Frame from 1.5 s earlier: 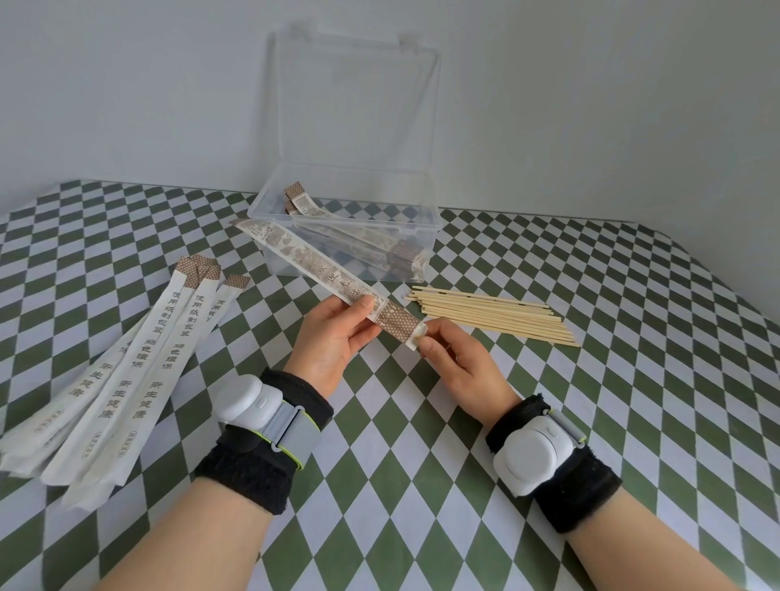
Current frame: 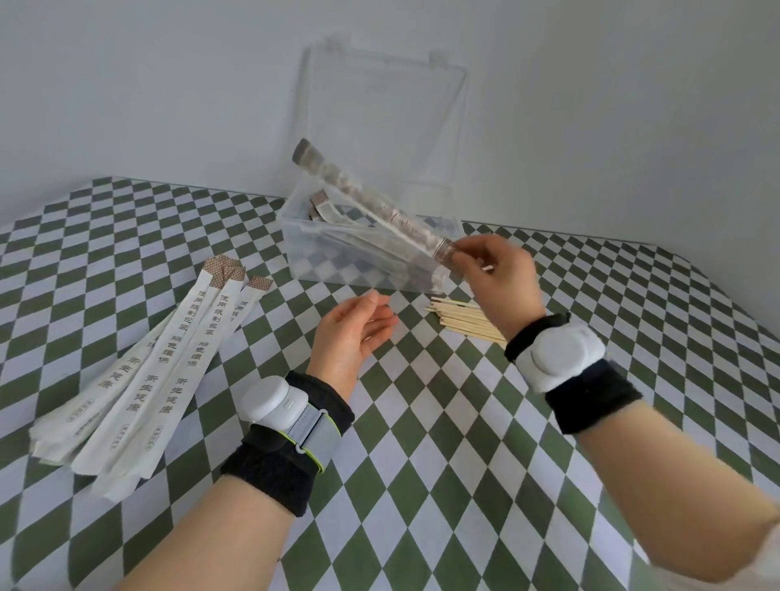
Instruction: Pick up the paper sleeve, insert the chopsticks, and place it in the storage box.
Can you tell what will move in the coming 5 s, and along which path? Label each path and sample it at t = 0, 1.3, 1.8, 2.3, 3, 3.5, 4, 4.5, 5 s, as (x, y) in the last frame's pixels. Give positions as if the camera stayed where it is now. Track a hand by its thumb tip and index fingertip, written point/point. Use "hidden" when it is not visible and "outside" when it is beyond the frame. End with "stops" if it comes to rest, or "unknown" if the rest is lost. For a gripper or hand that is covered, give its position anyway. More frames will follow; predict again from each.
printed paper chopstick sleeve: (375, 205) (376, 260) stops
printed paper chopstick sleeve: (183, 372) (183, 372) (188, 366) (190, 319) (343, 323) (336, 304) (353, 273) (339, 276) (320, 285)
left hand: (373, 291)/(388, 296) (358, 294)/(369, 296) (214, 354)/(191, 328) (195, 308)/(181, 322) (335, 291)/(339, 288) (338, 279)/(340, 278) (370, 293)/(384, 284) (360, 288)/(381, 287) (335, 286)/(354, 292)
right hand: (454, 254)/(448, 246) (430, 330)/(421, 324) (426, 334)/(419, 328) (428, 335)/(419, 329) (413, 335)/(406, 341) (383, 374)/(393, 374) (399, 355)/(411, 349) (398, 351)/(413, 338) (494, 332)/(489, 329)

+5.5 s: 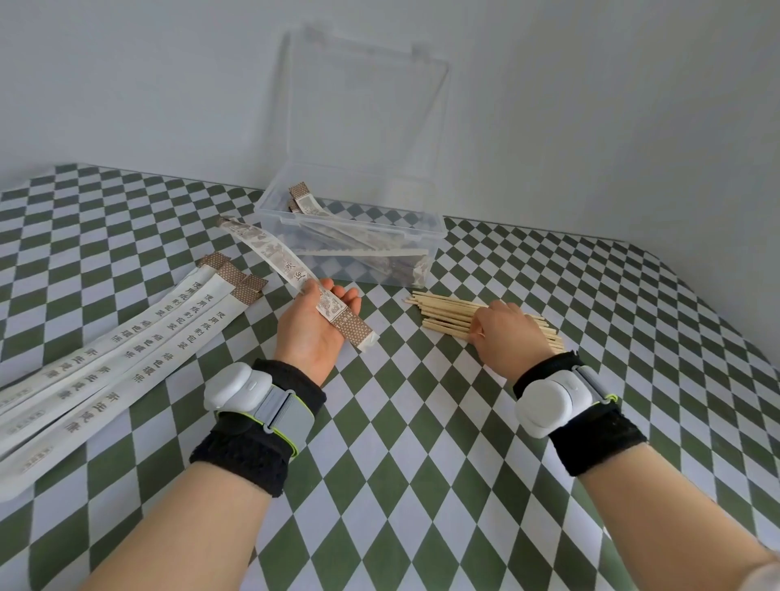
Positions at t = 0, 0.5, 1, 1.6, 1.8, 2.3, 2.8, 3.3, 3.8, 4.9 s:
printed paper chopstick sleeve: (300, 278) (300, 277) (297, 279) (297, 278) (292, 272) (288, 271) (315, 279) (298, 276) (295, 280) (319, 271)
pair of wooden chopsticks: (485, 338) (485, 353) (447, 366) (451, 371) (448, 367) (445, 364) (438, 350) (406, 325) (391, 316) (337, 285)
left hand: (316, 278)/(333, 285) (316, 278)/(333, 284) (313, 277)/(332, 285) (312, 275)/(329, 282) (312, 273)/(329, 278) (308, 272)/(324, 276) (347, 285)/(357, 277) (343, 287)/(343, 280) (337, 286)/(337, 280) (355, 287)/(356, 282)
right hand: (469, 326)/(473, 324) (458, 339)/(464, 342) (413, 343)/(402, 337) (413, 354)/(399, 344) (413, 349)/(400, 339) (409, 348)/(398, 343) (406, 330)/(400, 314) (424, 323)/(425, 327) (435, 327)/(427, 329) (409, 329)/(395, 339)

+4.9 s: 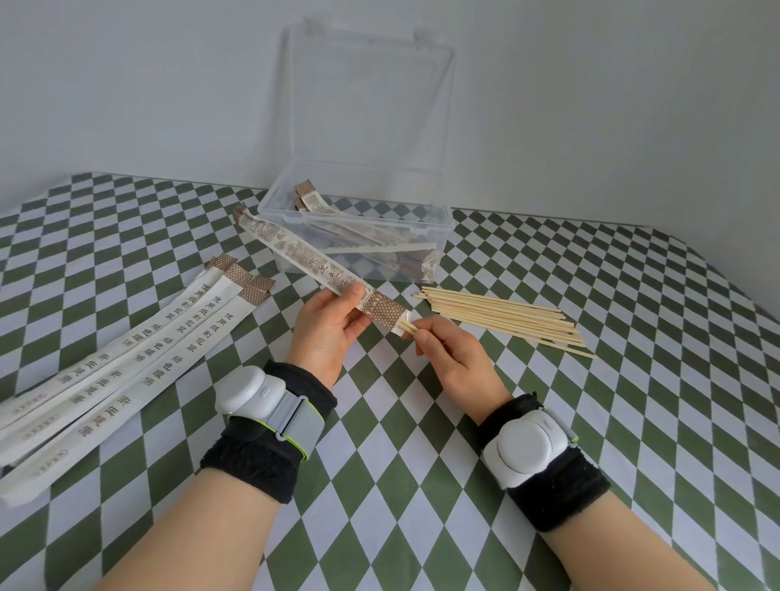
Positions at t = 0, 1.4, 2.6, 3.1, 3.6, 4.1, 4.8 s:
printed paper chopstick sleeve: (323, 269) (351, 181) hidden hidden hidden hidden hidden
printed paper chopstick sleeve: hidden hidden (133, 393) (174, 362) (258, 322) (344, 329) (340, 279)
left hand: (360, 284)/(362, 279) (361, 279)/(372, 278) (331, 283)/(339, 283) (220, 346)/(204, 313) (292, 258)/(298, 259) (315, 287)/(320, 281) (383, 307)/(392, 298)
right hand: (416, 326)/(402, 336) (429, 225)/(427, 224) (423, 327)/(415, 328) (426, 338)/(414, 331) (426, 337)/(414, 330) (420, 329)/(403, 337) (406, 350)/(403, 333)

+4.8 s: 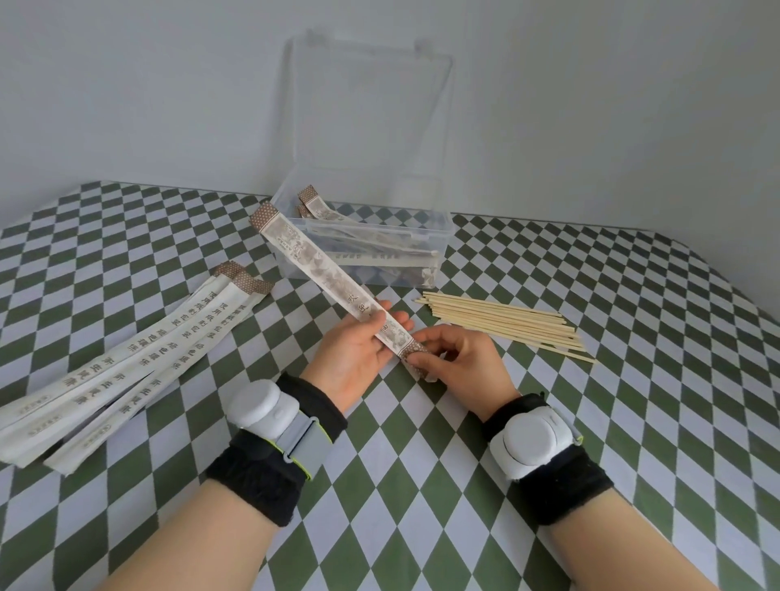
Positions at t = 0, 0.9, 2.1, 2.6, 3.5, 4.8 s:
printed paper chopstick sleeve: (341, 285) (305, 296) (292, 285) (286, 287) (319, 277) (309, 266)
pair of wooden chopsticks: hidden (503, 332) (466, 365) (473, 367) (471, 362) (410, 324)
left hand: (384, 312)/(393, 303) (338, 297)/(348, 298) (340, 291)/(342, 290) (334, 291)/(341, 293) (382, 308)/(382, 297) (379, 299)/(380, 290)
right hand: (407, 355)/(404, 338) (491, 325)/(483, 324) (433, 351)/(418, 340) (436, 350)/(422, 347) (437, 345)/(437, 329) (448, 337)/(436, 335)

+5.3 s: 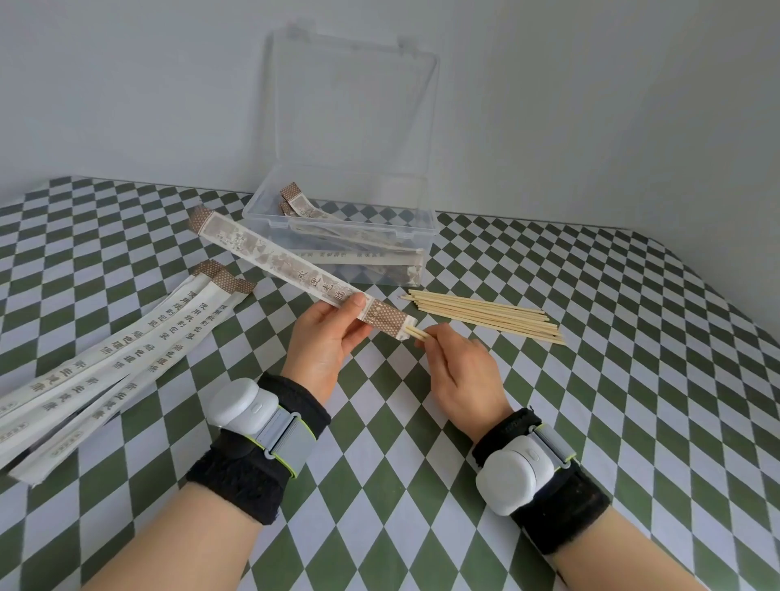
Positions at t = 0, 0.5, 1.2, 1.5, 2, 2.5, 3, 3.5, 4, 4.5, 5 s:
printed paper chopstick sleeve: (301, 272) (317, 273) (326, 265) (308, 254) (344, 217) (351, 235) stops
pair of wooden chopsticks: (372, 312) (336, 286) hidden hidden hidden hidden hidden hidden hidden hidden hidden
printed paper chopstick sleeve: hidden hidden hidden hidden hidden hidden (92, 364) (140, 338) (285, 340) (338, 311) (327, 289)
left hand: (361, 296)/(363, 291) (368, 298)/(370, 292) (377, 304)/(379, 296) (355, 288)/(371, 293) (324, 284)/(357, 295) (319, 284)/(353, 293) (245, 295)/(255, 287) (178, 314)/(173, 309) (281, 270)/(302, 266) (298, 285)/(308, 270) (380, 318)/(386, 305)
right hand: (428, 337)/(421, 347) (420, 339)/(411, 354) (404, 344)/(398, 328) (395, 299)/(390, 299) (397, 201)/(406, 222) (436, 187)/(412, 215) (426, 328)/(412, 322) (426, 332)/(410, 330) (422, 331)/(407, 328) (391, 341)/(385, 332) (394, 339)/(385, 323)

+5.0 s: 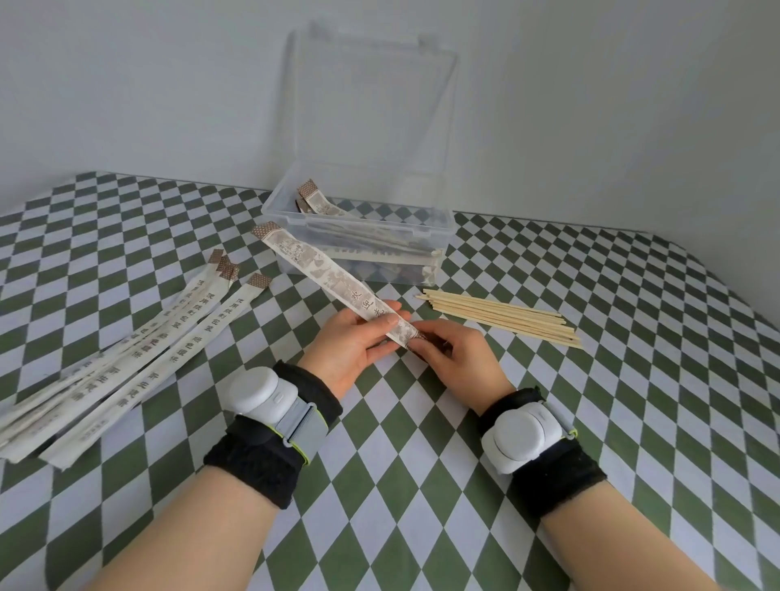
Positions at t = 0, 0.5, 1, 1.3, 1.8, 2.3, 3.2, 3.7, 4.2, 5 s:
printed paper chopstick sleeve: (345, 286) (327, 276) (316, 273) (318, 277) (312, 281) (306, 277) (305, 261) (319, 257) (306, 257) (303, 257)
pair of wooden chopsticks: hidden (501, 328) (493, 349) (484, 353) (473, 351) (481, 350) (468, 350) (460, 349) (436, 333) (405, 316)
left hand: (396, 316)/(401, 304) (368, 299)/(373, 283) (354, 290)/(365, 275) (367, 301)/(361, 275) (354, 295)/(348, 275) (343, 292)/(334, 270) (367, 296)/(365, 280) (383, 306)/(383, 290) (371, 297)/(370, 282) (361, 288)/(362, 275)
right hand: (408, 338)/(400, 322) (491, 317)/(485, 317) (472, 336)/(480, 339) (469, 339)/(468, 331) (437, 326)/(435, 323) (440, 330)/(433, 330) (437, 345)/(427, 319) (429, 334)/(421, 311) (430, 330)/(427, 332) (440, 329)/(428, 316)

